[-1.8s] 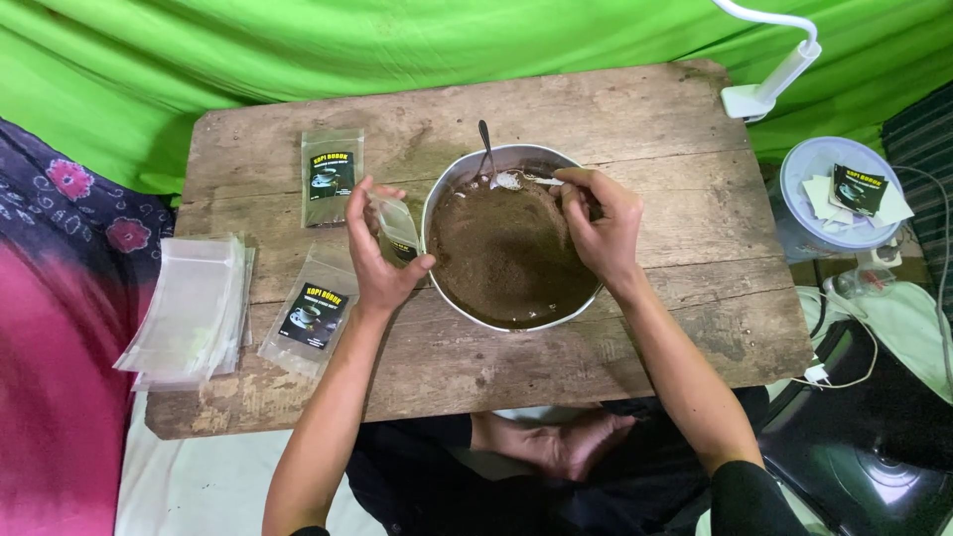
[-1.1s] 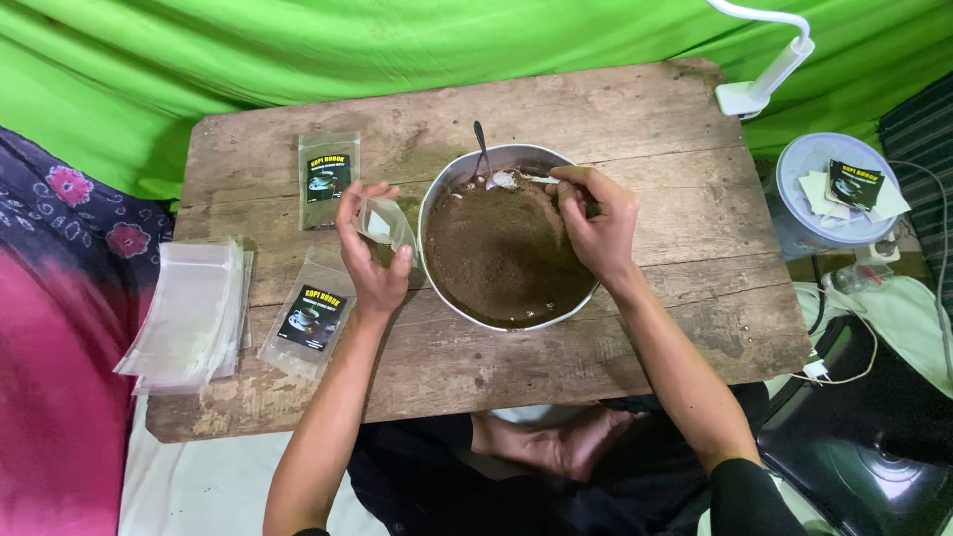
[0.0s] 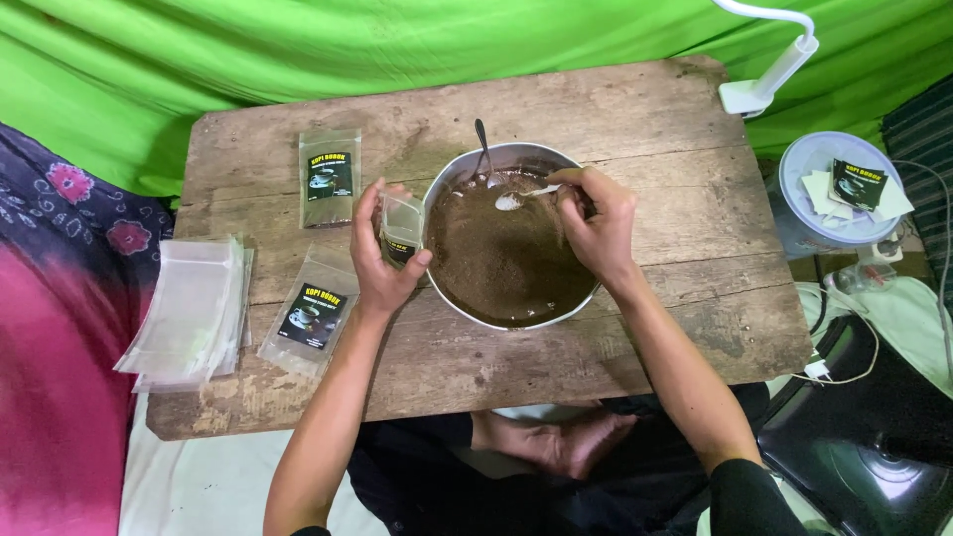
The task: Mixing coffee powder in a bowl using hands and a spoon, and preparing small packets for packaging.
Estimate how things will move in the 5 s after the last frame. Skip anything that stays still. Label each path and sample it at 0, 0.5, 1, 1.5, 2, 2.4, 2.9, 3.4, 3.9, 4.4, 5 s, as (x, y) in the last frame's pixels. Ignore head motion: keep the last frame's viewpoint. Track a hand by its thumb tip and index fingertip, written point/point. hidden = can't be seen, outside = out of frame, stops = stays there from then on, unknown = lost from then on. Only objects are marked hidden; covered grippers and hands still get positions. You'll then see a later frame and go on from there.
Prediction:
left hand: (435, 252)/(378, 180) (433, 252)/(382, 178) (425, 253)/(380, 181) (425, 252)/(382, 182) (428, 252)/(387, 185) (429, 251)/(391, 186) (430, 252)/(392, 185) (432, 250)/(398, 189) stops

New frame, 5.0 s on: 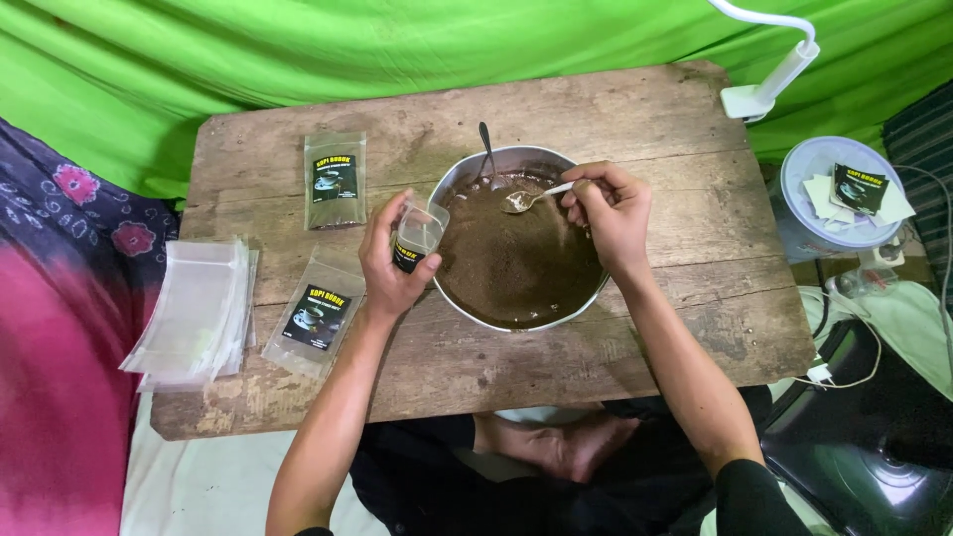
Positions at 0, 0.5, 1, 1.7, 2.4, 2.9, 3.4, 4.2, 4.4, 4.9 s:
small shiny metal spoon: (541, 194) (504, 192) (451, 225) (528, 188) (530, 215) (535, 205) (537, 203) (533, 188) (515, 186) (469, 214)
right hand: (579, 185)/(568, 176) (548, 185)/(535, 174) (497, 230)/(480, 228) (563, 188)/(551, 181) (558, 205)/(542, 207) (569, 198)/(553, 194) (574, 196)/(558, 191) (577, 183)/(565, 171) (560, 183)/(549, 171) (504, 222)/(492, 209)

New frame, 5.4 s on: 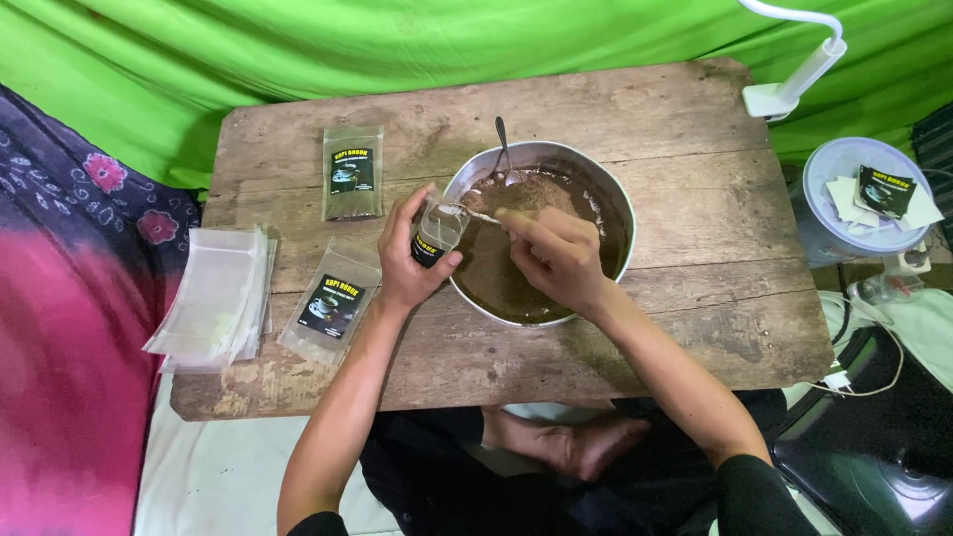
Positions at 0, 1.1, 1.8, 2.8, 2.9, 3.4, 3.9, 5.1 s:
small shiny metal spoon: (474, 214) (549, 210) stops
right hand: (515, 232)/(498, 222) (577, 200)/(562, 201) (569, 207)/(556, 209) (575, 204)/(557, 202) stops

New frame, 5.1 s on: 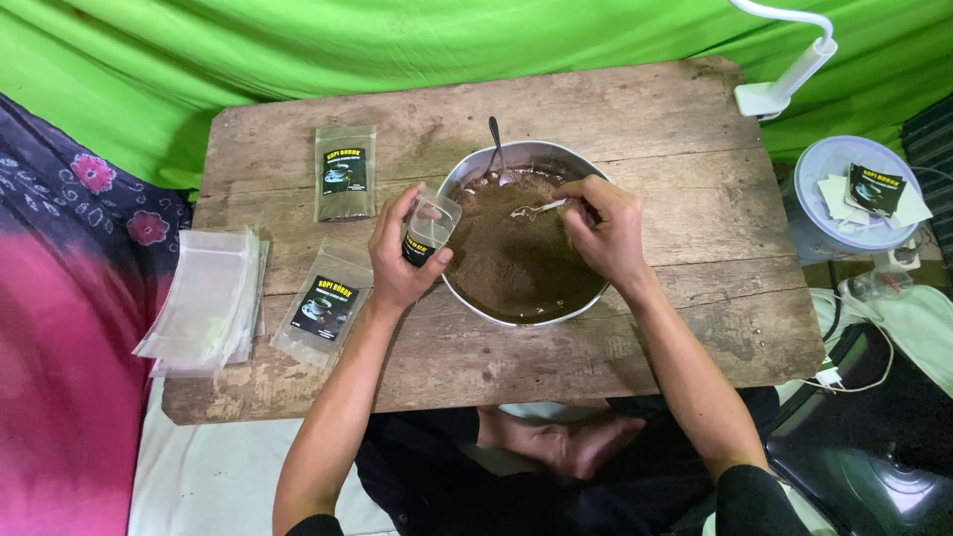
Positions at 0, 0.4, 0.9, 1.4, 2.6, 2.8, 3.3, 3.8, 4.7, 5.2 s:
small shiny metal spoon: (542, 208) (542, 208) (546, 207) (545, 209) (548, 197) (548, 198) (553, 205) (549, 203) (456, 218) (486, 194)
right hand: (573, 199)/(555, 198) (573, 201)/(555, 198) (579, 195)/(561, 195) (573, 199)/(556, 199) (584, 185)/(564, 184) (584, 186)/(565, 184) (574, 192)/(561, 195) (587, 194)/(567, 188) (499, 222)/(474, 211) (527, 202)/(509, 189)

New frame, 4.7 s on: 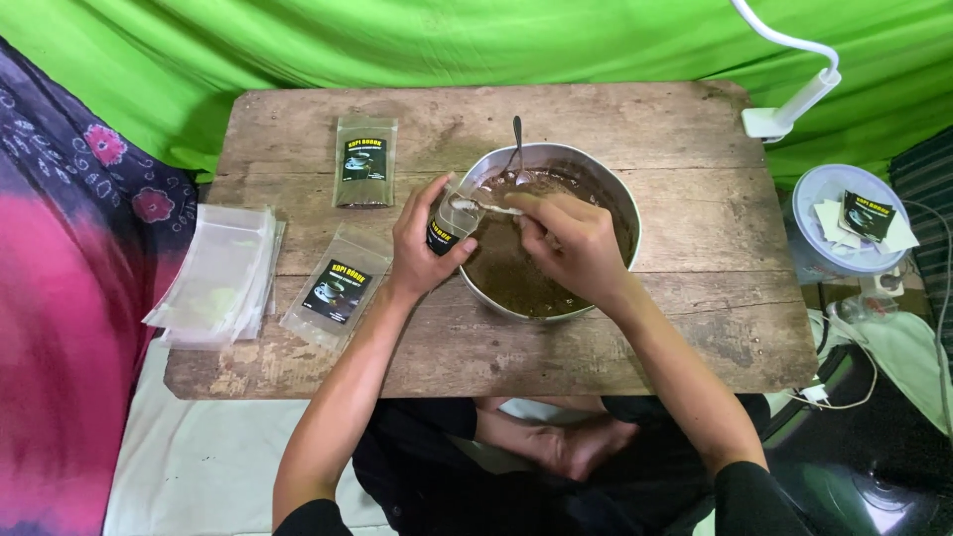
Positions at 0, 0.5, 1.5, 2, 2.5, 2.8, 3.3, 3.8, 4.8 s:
clear zip pouch with black label: (451, 220) (454, 217) (456, 222) (457, 222) (456, 221) (455, 223) (457, 221) (458, 220) (420, 218)
small shiny metal spoon: (488, 207) (516, 187) (575, 190) (569, 199) (569, 198) (568, 197) (538, 190) (495, 209) (575, 195)
left hand: (483, 241)/(453, 174) (482, 238)/(451, 174) (480, 239)/(451, 176) (480, 242)/(452, 178) (480, 242)/(451, 176) (480, 243)/(453, 178) (485, 243)/(457, 178) (488, 244)/(459, 175) (441, 223)/(392, 166)
right hand: (529, 214)/(507, 201) (554, 198)/(539, 184) (603, 178)/(587, 179) (604, 191)/(588, 183) (604, 190)/(589, 183) (605, 190)/(590, 181) (583, 185)/(566, 174) (534, 218)/(512, 206) (611, 194)/(595, 186)

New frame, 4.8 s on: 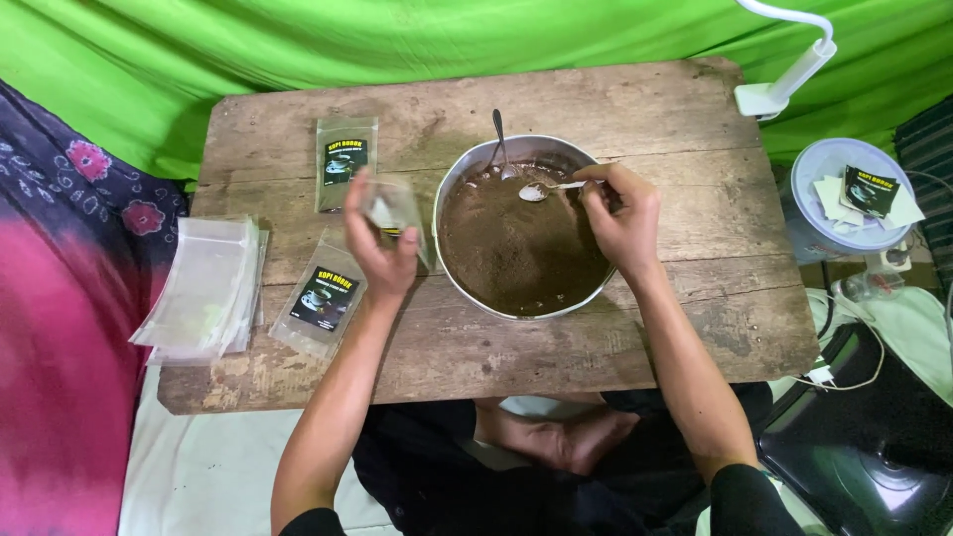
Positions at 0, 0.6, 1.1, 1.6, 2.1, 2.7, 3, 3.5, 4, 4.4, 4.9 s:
left hand: (417, 225)/(365, 169) (407, 206)/(349, 169) (406, 210)/(348, 164) (415, 212)/(356, 163) (411, 208)/(352, 160) (412, 214)/(359, 164) (408, 214)/(351, 166) (417, 217)/(356, 162) stops
right hand: (592, 185)/(575, 178) (585, 173)/(568, 167) (573, 188)/(556, 183) (575, 189)/(559, 183) (581, 186)/(563, 180) stops

